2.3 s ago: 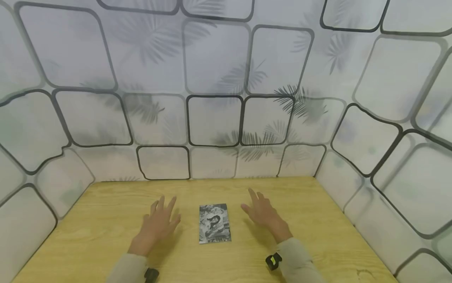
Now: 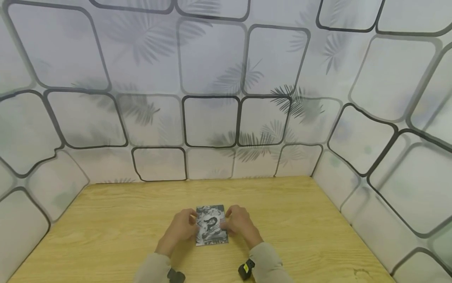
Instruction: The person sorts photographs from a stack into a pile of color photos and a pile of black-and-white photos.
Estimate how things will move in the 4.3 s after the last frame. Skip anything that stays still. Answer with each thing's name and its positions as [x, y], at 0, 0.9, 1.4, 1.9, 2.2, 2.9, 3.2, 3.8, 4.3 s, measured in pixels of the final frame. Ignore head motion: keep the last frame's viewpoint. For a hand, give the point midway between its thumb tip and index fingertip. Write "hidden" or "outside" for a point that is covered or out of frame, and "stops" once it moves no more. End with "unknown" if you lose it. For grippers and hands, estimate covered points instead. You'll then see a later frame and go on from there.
black-and-white photo of a dark-haired woman: [211, 225] [211, 225] [211, 224] [211, 223] [209, 223] [208, 222] [208, 222] [204, 222] [199, 218]
left hand: [197, 222] [198, 223] [198, 222] [198, 219] [198, 218] [197, 215] [196, 217] [193, 217] [187, 211]
right hand: [224, 221] [222, 222] [223, 220] [221, 219] [220, 218] [220, 217] [219, 217] [216, 217] [212, 214]

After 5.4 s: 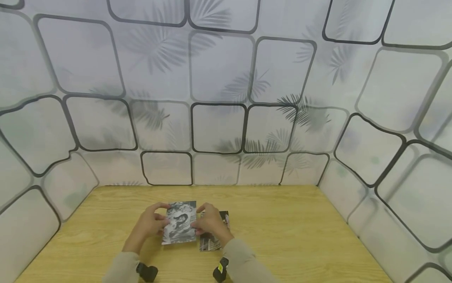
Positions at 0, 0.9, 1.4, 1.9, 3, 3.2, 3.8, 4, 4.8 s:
black-and-white photo of a dark-haired woman: [180, 222] [170, 222] stops
color photo of a person in white: [215, 234] [215, 234] [215, 234] [215, 234] [215, 234] [215, 234] [213, 224] stops
left hand: [170, 214] [158, 217] [158, 217] [163, 215] [195, 219] [198, 222] [203, 227] stops
right hand: [194, 218] [184, 221] [185, 221] [186, 218] [222, 217] [225, 220] [226, 224] [225, 227] [223, 228]

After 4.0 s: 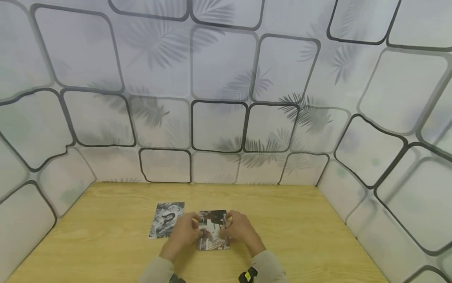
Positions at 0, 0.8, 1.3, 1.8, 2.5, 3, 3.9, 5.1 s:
color photo of a person in white: [214, 230] [214, 231] [214, 230] [215, 228] [218, 221] [231, 221] [259, 217] [267, 219]
left hand: [201, 227] [202, 229] [202, 231] [202, 227] [206, 219] [219, 220] [245, 218] [254, 221]
right hand: [223, 226] [221, 227] [222, 226] [224, 218] [226, 218] [241, 217] [268, 214] [277, 216]

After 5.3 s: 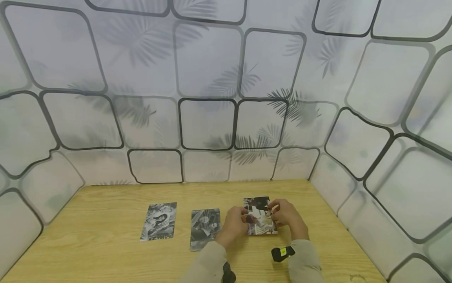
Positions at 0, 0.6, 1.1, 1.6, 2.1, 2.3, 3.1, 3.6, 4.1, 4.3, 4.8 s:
dark black-and-white photo of two people: [206, 229] [206, 229] [206, 229] [206, 229] [206, 229] [206, 229] [206, 229] [206, 229] [206, 229] [206, 229] [195, 230]
left hand: [247, 218] [251, 218] [225, 215] [204, 220] [195, 222] [194, 223] stops
right hand: [270, 213] [275, 214] [253, 207] [228, 213] [217, 217] [217, 218] [217, 219] [218, 220] stops

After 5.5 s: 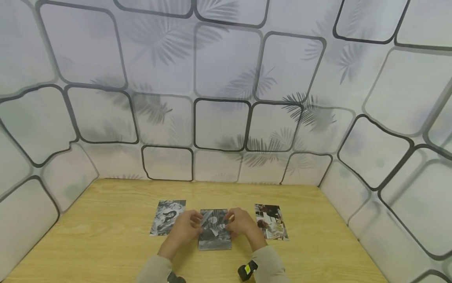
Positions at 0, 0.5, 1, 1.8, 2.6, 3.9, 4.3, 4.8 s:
dark black-and-white photo of two people: [215, 229] [214, 229] [214, 230] [214, 230] [212, 231] [193, 215] [183, 213] [172, 212]
left hand: [202, 224] [201, 224] [201, 222] [200, 221] [199, 222] [182, 207] [172, 206] [161, 209]
right hand: [225, 224] [225, 224] [226, 224] [225, 223] [224, 223] [208, 217] [197, 215] [185, 216]

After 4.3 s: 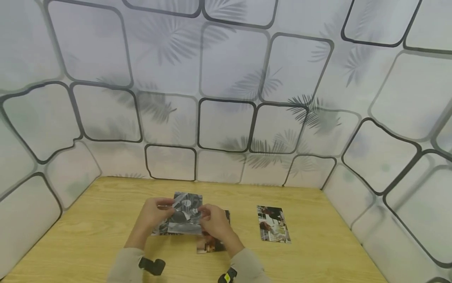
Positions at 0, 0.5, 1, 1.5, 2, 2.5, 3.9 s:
dark black-and-white photo of two people: [186, 213] [176, 212] [172, 215] stops
reddish color portrait photo: [211, 240] [211, 240] [211, 240] [211, 240] [211, 240] [211, 240] [217, 231]
left hand: [175, 206] [163, 208] [162, 214] [165, 213] [180, 211] [196, 219] [199, 222]
right hand: [199, 216] [187, 216] [184, 220] [184, 220] [202, 216] [219, 216] [222, 219]

